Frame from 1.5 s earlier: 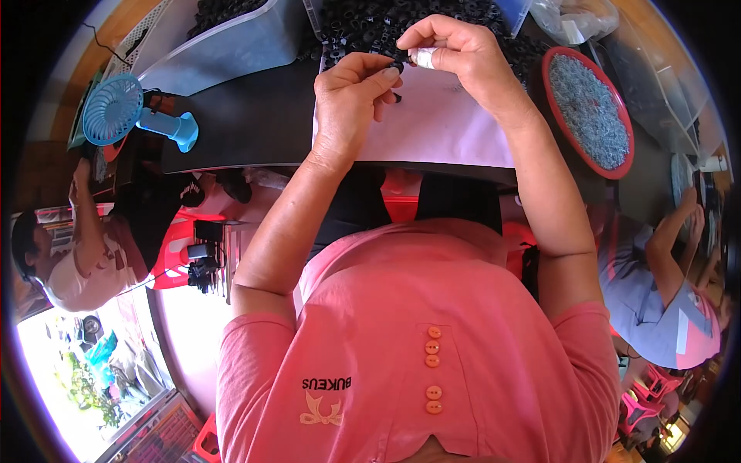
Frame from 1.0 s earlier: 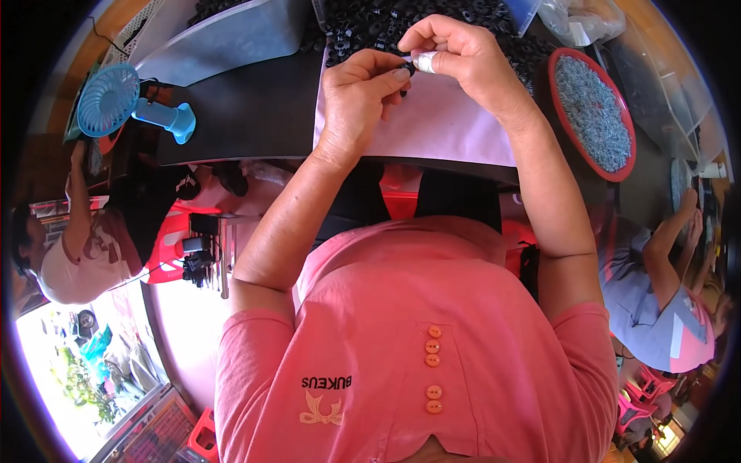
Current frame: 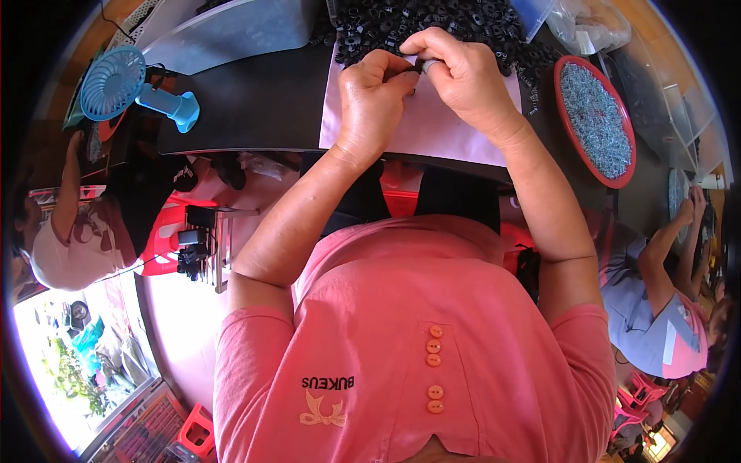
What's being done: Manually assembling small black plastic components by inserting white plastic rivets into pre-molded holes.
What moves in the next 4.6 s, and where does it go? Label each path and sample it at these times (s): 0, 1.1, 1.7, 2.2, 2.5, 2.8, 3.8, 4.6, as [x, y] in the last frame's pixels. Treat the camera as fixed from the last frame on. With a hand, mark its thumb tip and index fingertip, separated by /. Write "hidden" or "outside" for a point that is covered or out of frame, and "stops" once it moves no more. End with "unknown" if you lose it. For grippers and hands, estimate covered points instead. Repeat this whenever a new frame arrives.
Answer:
left hand: [415, 75]/[413, 69] [410, 71]/[409, 71] [406, 62]/[407, 68] [347, 1]/[355, 11] outside [416, 45]/[415, 19] [446, 83]/[452, 73] [455, 53]/[452, 50]
right hand: [432, 61]/[411, 48] [423, 66]/[406, 43] [417, 67]/[417, 51] [419, 52]/[428, 23] [494, 13]/[497, 7] [499, 14]/[499, 9] [494, 14]/[498, 12] [470, 42]/[461, 31]

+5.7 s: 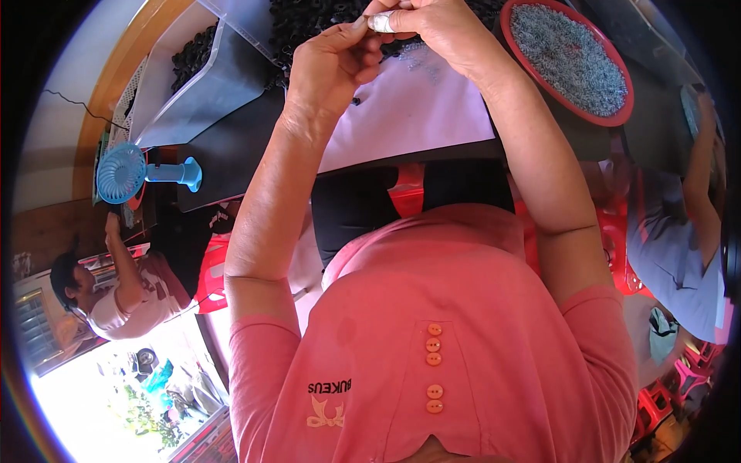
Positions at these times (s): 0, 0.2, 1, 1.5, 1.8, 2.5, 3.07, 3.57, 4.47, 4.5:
small black plastic part: hidden hidden [381, 50] [360, 55] [352, 59] [333, 84] [340, 83] [347, 83] [347, 72] [348, 71]
left hand: [358, 21]/[373, 30] [382, 46]/[378, 39] [380, 59]/[376, 52] [360, 59]/[359, 55] [350, 63]/[351, 60] [330, 86]/[329, 84] [336, 88]/[335, 81] [342, 92]/[343, 81] [347, 79]/[347, 77] [349, 77]/[349, 75]
right hand: [371, 19]/[369, 23] [389, 7]/[391, 11] [376, 38]/[377, 40] [369, 44]/[358, 43] [362, 50]/[352, 48] [373, 96]/[368, 93] [363, 81]/[349, 79] [355, 74]/[340, 71] [359, 59]/[336, 56] [360, 57]/[336, 54]

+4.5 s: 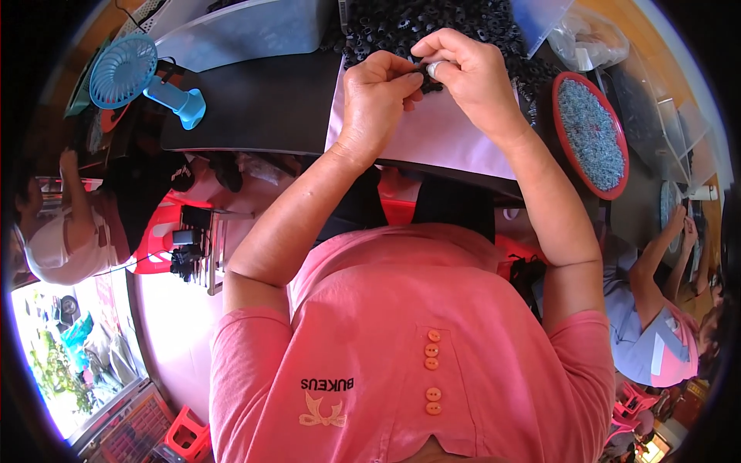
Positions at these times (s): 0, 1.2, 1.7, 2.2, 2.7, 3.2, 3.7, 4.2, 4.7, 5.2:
right hand: [439, 64]/[420, 50] [439, 64]/[425, 51] [433, 66]/[421, 53] [446, 59]/[432, 43] [445, 61]/[427, 45] [437, 72]/[414, 64] [453, 61]/[435, 48] [452, 59]/[440, 43] [449, 58]/[437, 44] [450, 59]/[434, 45]

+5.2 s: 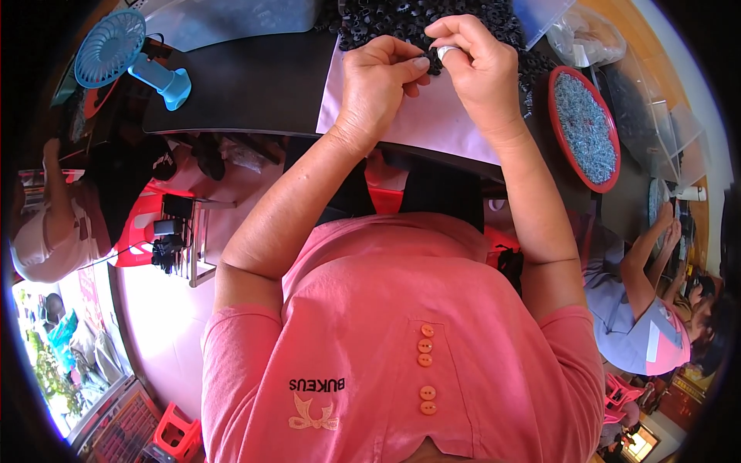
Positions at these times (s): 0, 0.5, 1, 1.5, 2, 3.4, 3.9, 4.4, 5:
small black plastic part: [430, 56] [429, 56] [428, 56] [428, 60] [421, 62] [423, 51] [417, 53] outside hidden
right hand: [450, 43]/[436, 28] [445, 47]/[433, 31] [444, 48]/[432, 34] [440, 44]/[433, 35] [424, 58]/[417, 57] [421, 61]/[424, 35] [412, 62]/[420, 47] [514, 46]/[514, 39] [507, 59]/[510, 55]

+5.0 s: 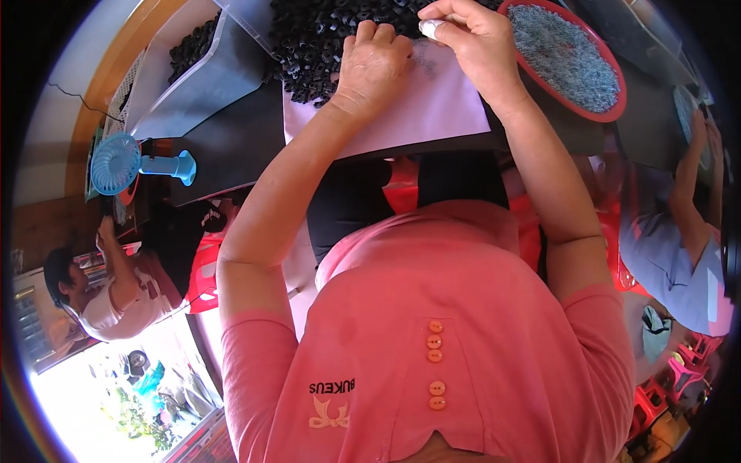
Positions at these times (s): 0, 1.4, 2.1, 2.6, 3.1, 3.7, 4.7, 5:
small black plastic part: hidden hidden hidden hidden [378, 57] [385, 65] [363, 79] [363, 87]
small silvery rivets: hidden [402, 46] [388, 51] [398, 43] [389, 43] [374, 52] [375, 77] [369, 71]
left hand: [409, 63]/[405, 54] [397, 55]/[396, 65] [382, 53]/[391, 60] [363, 48]/[349, 40] [380, 68]/[373, 58] [389, 70]/[381, 63] [368, 85]/[359, 80] [367, 93]/[362, 85]
right hand: [426, 25]/[427, 19] [413, 40]/[406, 22] [401, 55]/[391, 45] [416, 43]/[401, 36] [404, 43]/[393, 37] [397, 49]/[385, 41] [387, 77]/[381, 70] [383, 72]/[376, 64]

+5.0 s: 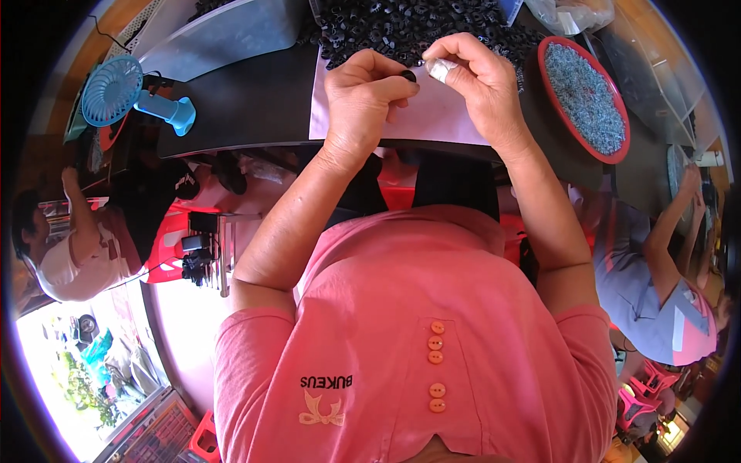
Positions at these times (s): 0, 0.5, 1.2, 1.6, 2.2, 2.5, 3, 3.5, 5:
small black plastic part: [408, 75] [408, 79] [373, 77] [377, 81] [386, 68] [393, 68] [396, 66] stops
left hand: [411, 82]/[407, 73] [411, 87]/[408, 76] [378, 84]/[373, 77] [382, 88]/[376, 81] [386, 73]/[386, 66] [396, 71]/[395, 65] [399, 71]/[397, 70] [398, 68]/[396, 68] [395, 67]/[395, 65]
right hand: [435, 67]/[431, 57] [424, 82]/[416, 72] [444, 64]/[437, 58] [424, 61]/[424, 54] [409, 63]/[399, 62] [410, 61]/[397, 54] [415, 56]/[392, 44] [410, 57]/[388, 46] [414, 55]/[391, 35]

